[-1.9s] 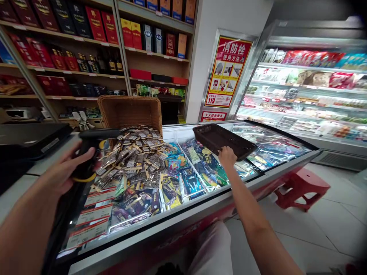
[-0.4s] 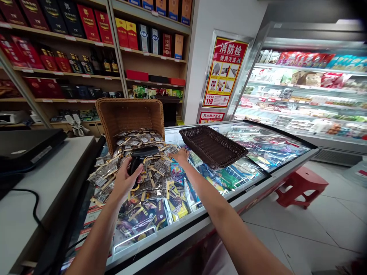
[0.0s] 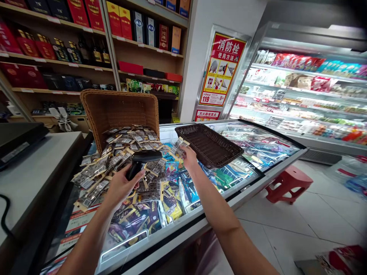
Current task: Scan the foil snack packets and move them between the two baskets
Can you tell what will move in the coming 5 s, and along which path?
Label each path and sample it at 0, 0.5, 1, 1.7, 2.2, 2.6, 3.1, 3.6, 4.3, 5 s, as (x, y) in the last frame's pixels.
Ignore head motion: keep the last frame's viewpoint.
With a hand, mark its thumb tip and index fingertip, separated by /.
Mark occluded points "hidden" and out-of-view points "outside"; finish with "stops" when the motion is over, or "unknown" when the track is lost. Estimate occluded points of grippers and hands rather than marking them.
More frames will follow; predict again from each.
black handheld barcode scanner: (142, 160) (142, 156) (149, 160) (145, 145) (141, 163) (145, 165) (113, 157) (114, 158) (132, 166) (46, 170)
foil snack packet: (180, 147) (172, 148) (182, 145) (180, 144) (176, 144) (175, 145) (205, 141) (206, 154) (206, 154) hidden
foil snack packet: hidden hidden hidden hidden hidden hidden hidden (164, 157) (169, 151) (207, 142)
left hand: (149, 171)/(141, 173) (148, 168)/(143, 168) (155, 177)/(146, 175) (149, 164)/(141, 156) (152, 172)/(141, 175) (154, 174)/(145, 178) (127, 168)/(118, 165) (126, 169)/(118, 168) (138, 180)/(123, 186) (67, 170)/(60, 177)
right hand: (179, 143)/(183, 146) (170, 156)/(174, 148) (181, 138)/(181, 140) (179, 140)/(182, 142) (176, 140)/(178, 141) (176, 140)/(179, 142) (199, 137)/(202, 139) (154, 165)/(163, 156) (172, 143)/(176, 146) (203, 137)/(206, 142)

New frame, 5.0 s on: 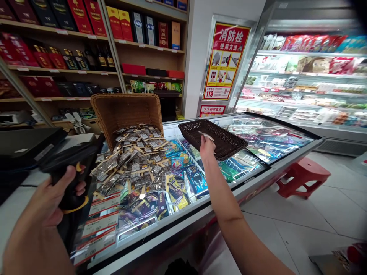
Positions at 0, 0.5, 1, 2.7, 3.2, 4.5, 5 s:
black handheld barcode scanner: (69, 164) (100, 164) hidden (68, 171) (65, 169) (130, 166) (79, 162)
foil snack packet: (207, 137) (204, 149) hidden hidden hidden hidden hidden
foil snack packet: hidden (139, 163) (155, 151) hidden hidden hidden hidden
foil snack packet: hidden hidden hidden hidden (104, 170) (182, 144) (215, 149)
left hand: (85, 163)/(79, 171) (112, 173)/(103, 175) unknown
right hand: (205, 132)/(208, 137) (133, 169)/(142, 163) (154, 145)/(159, 146) (128, 154)/(133, 152) (115, 162)/(117, 154) (193, 137)/(190, 140) (155, 152)/(158, 157)

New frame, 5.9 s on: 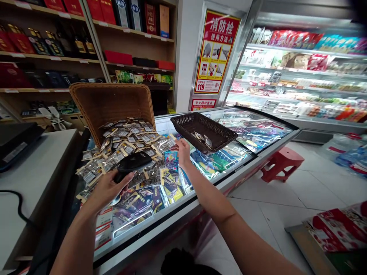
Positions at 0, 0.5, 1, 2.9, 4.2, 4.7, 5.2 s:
black handheld barcode scanner: (132, 164) (133, 165) (102, 159) (118, 159) (129, 164) (135, 164) (132, 164)
left hand: (139, 176)/(127, 184) (140, 177)/(128, 183) (115, 165)/(104, 172) (127, 169)/(117, 176) (135, 173)/(126, 182) (140, 177)/(129, 183) (139, 176)/(129, 182)
right hand: (174, 140)/(178, 147) (176, 138)/(178, 145) (171, 139)/(172, 141) (195, 132)/(193, 136) (172, 138)/(175, 142) (172, 140)/(175, 142) (177, 136)/(179, 140)

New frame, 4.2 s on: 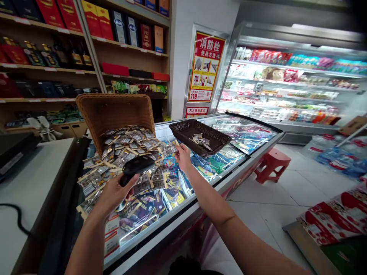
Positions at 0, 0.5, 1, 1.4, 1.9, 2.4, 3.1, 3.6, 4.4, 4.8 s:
black handheld barcode scanner: (136, 167) (141, 167) (139, 167) (78, 168) (75, 169) (84, 166) (134, 167) (126, 166) (111, 164) (117, 164)
foil snack packet: hidden hidden hidden hidden (107, 188) (105, 191) (159, 146) (179, 136) hidden hidden
foil snack packet: hidden hidden hidden hidden hidden hidden hidden hidden (141, 169) (165, 152)
left hand: (143, 175)/(133, 185) (147, 179)/(135, 187) (146, 178)/(136, 185) (92, 167)/(89, 175) (84, 170)/(86, 177) (94, 167)/(90, 176) (139, 175)/(129, 186) unknown
right hand: (173, 142)/(176, 146) (173, 144)/(176, 146) (178, 140)/(180, 144) (164, 149)/(167, 150) (98, 201)/(106, 181) (106, 204)/(103, 188) (161, 148)/(162, 142) (180, 136)/(183, 133) (143, 177)/(148, 165) (165, 147)/(169, 148)

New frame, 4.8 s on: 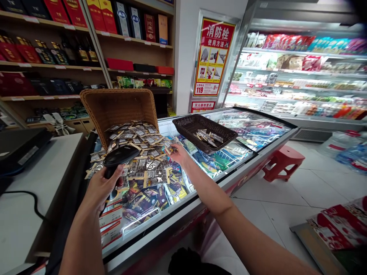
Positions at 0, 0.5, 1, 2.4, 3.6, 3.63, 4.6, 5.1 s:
black handheld barcode scanner: (119, 158) (127, 162) (138, 165) (131, 209) (101, 143) (102, 143) (118, 156) (127, 160)
foil snack packet: (167, 147) (165, 148) (169, 141) (188, 165) hidden hidden hidden hidden
left hand: (128, 165)/(122, 172) (134, 173)/(124, 180) (143, 177)/(131, 185) (140, 222)/(129, 236) (109, 149)/(97, 161) (110, 149)/(98, 160) (122, 165)/(114, 169) (130, 165)/(123, 172)
right hand: (167, 143)/(172, 143) (166, 142)/(172, 142) (175, 132)/(178, 137) (185, 164)/(189, 163) (186, 131)/(189, 132) (179, 135)/(182, 137) (162, 144)/(166, 140) (161, 141)/(164, 141)

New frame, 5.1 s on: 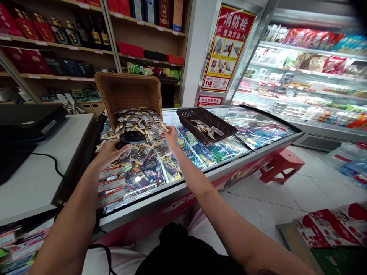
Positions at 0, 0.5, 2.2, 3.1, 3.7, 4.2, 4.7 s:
black handheld barcode scanner: (131, 139) (128, 137) (119, 133) (130, 137) (123, 135) (117, 134) (109, 130)
foil snack packet: hidden hidden (156, 132) (158, 130) (188, 116) hidden hidden
foil snack packet: hidden hidden hidden hidden hidden (158, 148) (162, 132)
left hand: (134, 144)/(127, 149) (131, 144)/(124, 148) (123, 139)/(117, 146) (134, 145)/(125, 149) unknown
right hand: (163, 128)/(165, 128) (163, 128)/(165, 128) (160, 126)/(164, 131) (164, 125)/(166, 128) (189, 120)/(189, 122) (153, 150)/(161, 142) (164, 132)/(169, 133)

